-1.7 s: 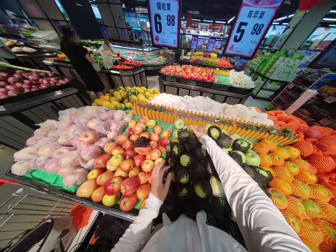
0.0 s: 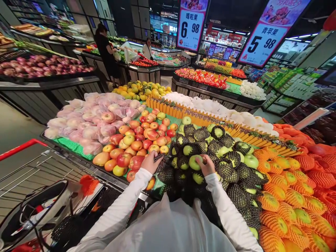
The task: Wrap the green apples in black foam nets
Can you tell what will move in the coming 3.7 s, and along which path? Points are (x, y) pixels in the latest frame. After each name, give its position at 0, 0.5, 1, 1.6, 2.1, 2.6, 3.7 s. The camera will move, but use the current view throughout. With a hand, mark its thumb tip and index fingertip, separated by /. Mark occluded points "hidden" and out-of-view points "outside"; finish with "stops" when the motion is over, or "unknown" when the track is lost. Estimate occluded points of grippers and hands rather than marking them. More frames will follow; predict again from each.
green apple: (195, 162) (196, 163) (197, 164) (194, 163) (200, 163) (206, 172) (221, 131)
black foam net: (159, 158) (187, 165) (196, 166) (194, 167) (199, 163) (209, 167) (219, 129)
left hand: (162, 157)/(158, 158) (180, 172)/(184, 164) (184, 160)/(189, 160) (183, 168)/(186, 167) (190, 165)/(188, 157) (198, 177)/(203, 165) (179, 158)/(187, 164)
right hand: (197, 158)/(199, 157) (204, 159)/(197, 155) (211, 162)/(204, 166) (199, 157)/(200, 154) (193, 168)/(202, 156) (213, 172)/(205, 165) (214, 136)/(222, 128)

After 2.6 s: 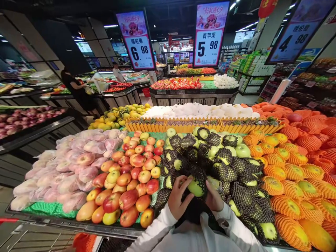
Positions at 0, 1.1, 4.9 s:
green apple: (196, 186) (203, 134) (204, 135)
black foam net: (198, 179) (201, 134) (203, 136)
left hand: (192, 194)/(192, 178) (165, 181)/(177, 183) (181, 166)/(176, 162)
right hand: (206, 181)/(197, 176) (198, 141)/(203, 129) (303, 235)/(296, 232)

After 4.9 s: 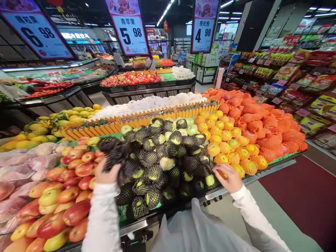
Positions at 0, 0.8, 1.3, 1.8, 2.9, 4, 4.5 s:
bunch of black foam nets: (117, 154) (152, 140) (152, 138) (149, 145) stops
green apple: (192, 130) (192, 130) (195, 131) (199, 131) (177, 182) (174, 183) (173, 182)
black foam net: hidden hidden hidden (144, 156) (157, 176) (174, 177) (178, 175)
left hand: (126, 156)/(122, 154) (156, 141)/(146, 130) (148, 138)/(142, 130) (148, 155)/(144, 159) (153, 176)/(149, 173) (171, 177)/(171, 172) (167, 173)/(165, 177)
right hand: (214, 171)/(212, 171) (200, 153)/(198, 153) unknown

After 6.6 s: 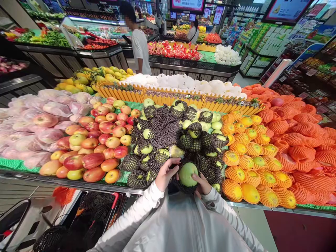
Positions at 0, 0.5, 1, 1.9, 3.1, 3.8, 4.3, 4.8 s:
green apple: (188, 174) hidden hidden (203, 127) hidden hidden hidden hidden
black foam net: (185, 181) hidden hidden (203, 128) hidden hidden hidden hidden
green apple: hidden (218, 120) (218, 120) (218, 120) (225, 121) (177, 176) stops
black foam net: hidden hidden hidden hidden (167, 140) (155, 154) (185, 190) (176, 187)
left hand: (179, 166)/(180, 161) (187, 180)/(187, 175) (178, 174)/(184, 172) (174, 166)/(178, 169) (171, 148)/(174, 141) (155, 155)/(147, 149) (182, 180)/(181, 177) unknown

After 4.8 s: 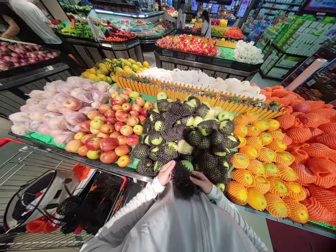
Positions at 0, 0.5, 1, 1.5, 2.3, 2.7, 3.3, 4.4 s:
green apple: (186, 167) (183, 170) (187, 173) (194, 169) (191, 168) (196, 177) (186, 170) (183, 169)
black foam net: (183, 180) (183, 171) (187, 173) (193, 170) (190, 169) (194, 177) (186, 170) (185, 170)
right hand: (192, 173)/(191, 178) (188, 156)/(189, 160) (198, 163)/(194, 173) (209, 158)/(204, 168) (205, 168)/(202, 156) (195, 185)/(196, 166) (189, 182)/(186, 159) (195, 167)/(194, 161)

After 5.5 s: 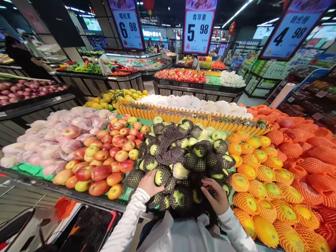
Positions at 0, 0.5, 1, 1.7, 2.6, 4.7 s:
green apple: (219, 137) (218, 137) (215, 136) (223, 158) (190, 181) (196, 197)
black foam net: hidden hidden (173, 158) (151, 165) (169, 181) (194, 194)
left hand: (163, 183)/(159, 169) (165, 170)/(161, 172) (171, 166)/(172, 162) (153, 168)/(153, 166) (169, 185)/(165, 180) (185, 184)/(191, 176)
right hand: (203, 188)/(201, 183) (216, 138)/(219, 136) (210, 133)/(218, 131) (220, 156)/(224, 151) (191, 185)/(189, 174) (202, 189)/(197, 181)

